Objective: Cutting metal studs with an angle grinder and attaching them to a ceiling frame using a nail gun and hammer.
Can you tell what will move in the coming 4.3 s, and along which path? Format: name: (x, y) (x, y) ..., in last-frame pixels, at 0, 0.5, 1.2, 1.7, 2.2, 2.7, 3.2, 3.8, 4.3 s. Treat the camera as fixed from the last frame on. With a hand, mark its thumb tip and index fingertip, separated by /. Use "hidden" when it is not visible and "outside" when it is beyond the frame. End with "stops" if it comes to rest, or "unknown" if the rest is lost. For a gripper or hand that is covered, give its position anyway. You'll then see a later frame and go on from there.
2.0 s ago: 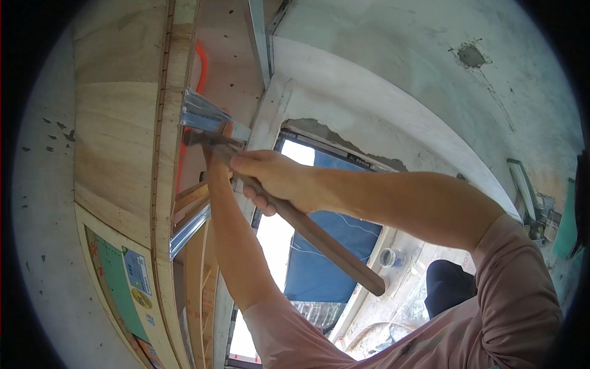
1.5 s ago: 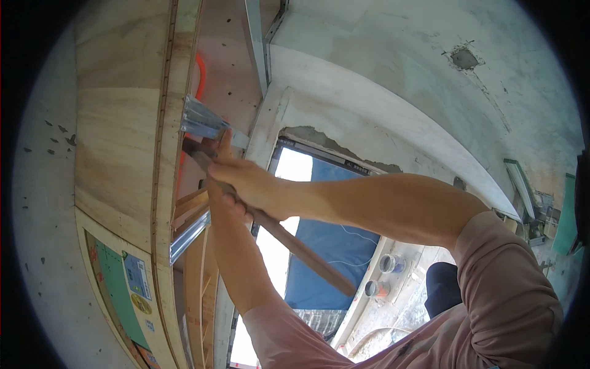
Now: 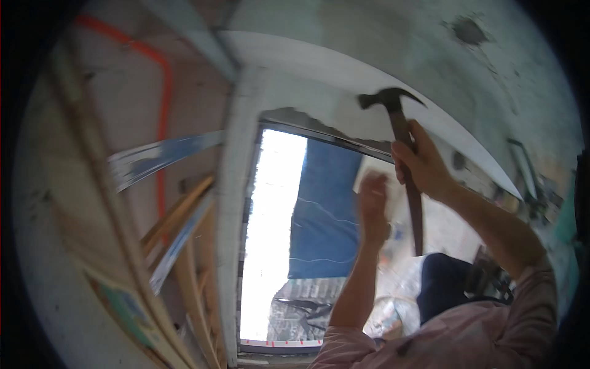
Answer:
claw hammer with wooden handle: (406, 161) (433, 247) (462, 270) (466, 246) (467, 239) hidden hidden hidden hidden
gray pneumatic nail gun: hidden (503, 274) (506, 268) (515, 292) (523, 214) (513, 147) (230, 105) (191, 122) (190, 110)
left hand: (366, 197)/(357, 184) (426, 262)/(422, 258) (452, 275)/(453, 275) (476, 257)/(476, 259) (495, 228)/(496, 235) (513, 145)/(514, 166) (234, 70)/(259, 32) (154, 117)/(159, 99) (145, 121)/(153, 105)
right hand: (383, 141)/(384, 138) (513, 270)/(517, 270) (486, 290)/(488, 287) (513, 308)/(518, 304) (521, 233)/(529, 229) (541, 227)/(563, 207) unknown

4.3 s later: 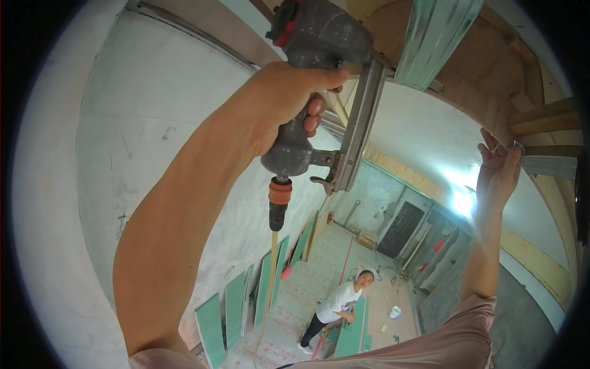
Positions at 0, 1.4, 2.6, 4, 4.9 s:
gray pneumatic nail gun: (318, 97) (290, 127) (449, 178) (345, 265) (249, 333)
left hand: (351, 79)/(333, 95) (316, 122)/(301, 133) (428, 123)/(414, 147) (349, 247)/(343, 261) (266, 344)/(249, 337)
right hand: (518, 152)/(509, 128) (513, 148)/(503, 129) (501, 130)/(488, 115) (385, 267)/(378, 236) (266, 344)/(255, 336)

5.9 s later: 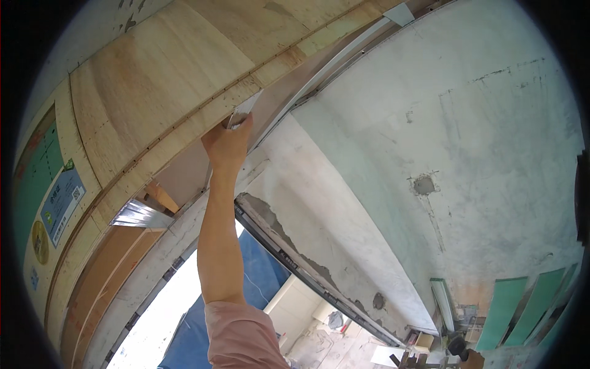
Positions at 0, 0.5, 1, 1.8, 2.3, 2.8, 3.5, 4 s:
gray pneumatic nail gun: (458, 348) (453, 356) (467, 352) (463, 368) (450, 363) outside outside outside
short galvanized metal stud: (240, 113) (245, 111) (248, 105) (235, 113) (238, 118) (229, 121) (210, 154) (210, 154)
left hand: (253, 113)/(231, 104) (253, 109)/(237, 103) (262, 100)/(230, 91) (259, 90)/(243, 80) (263, 103)/(235, 92) (262, 104)/(243, 86) outside outside
right hand: (456, 360)/(466, 352) outside/(459, 365) outside/(473, 363) outside outside outside outside outside

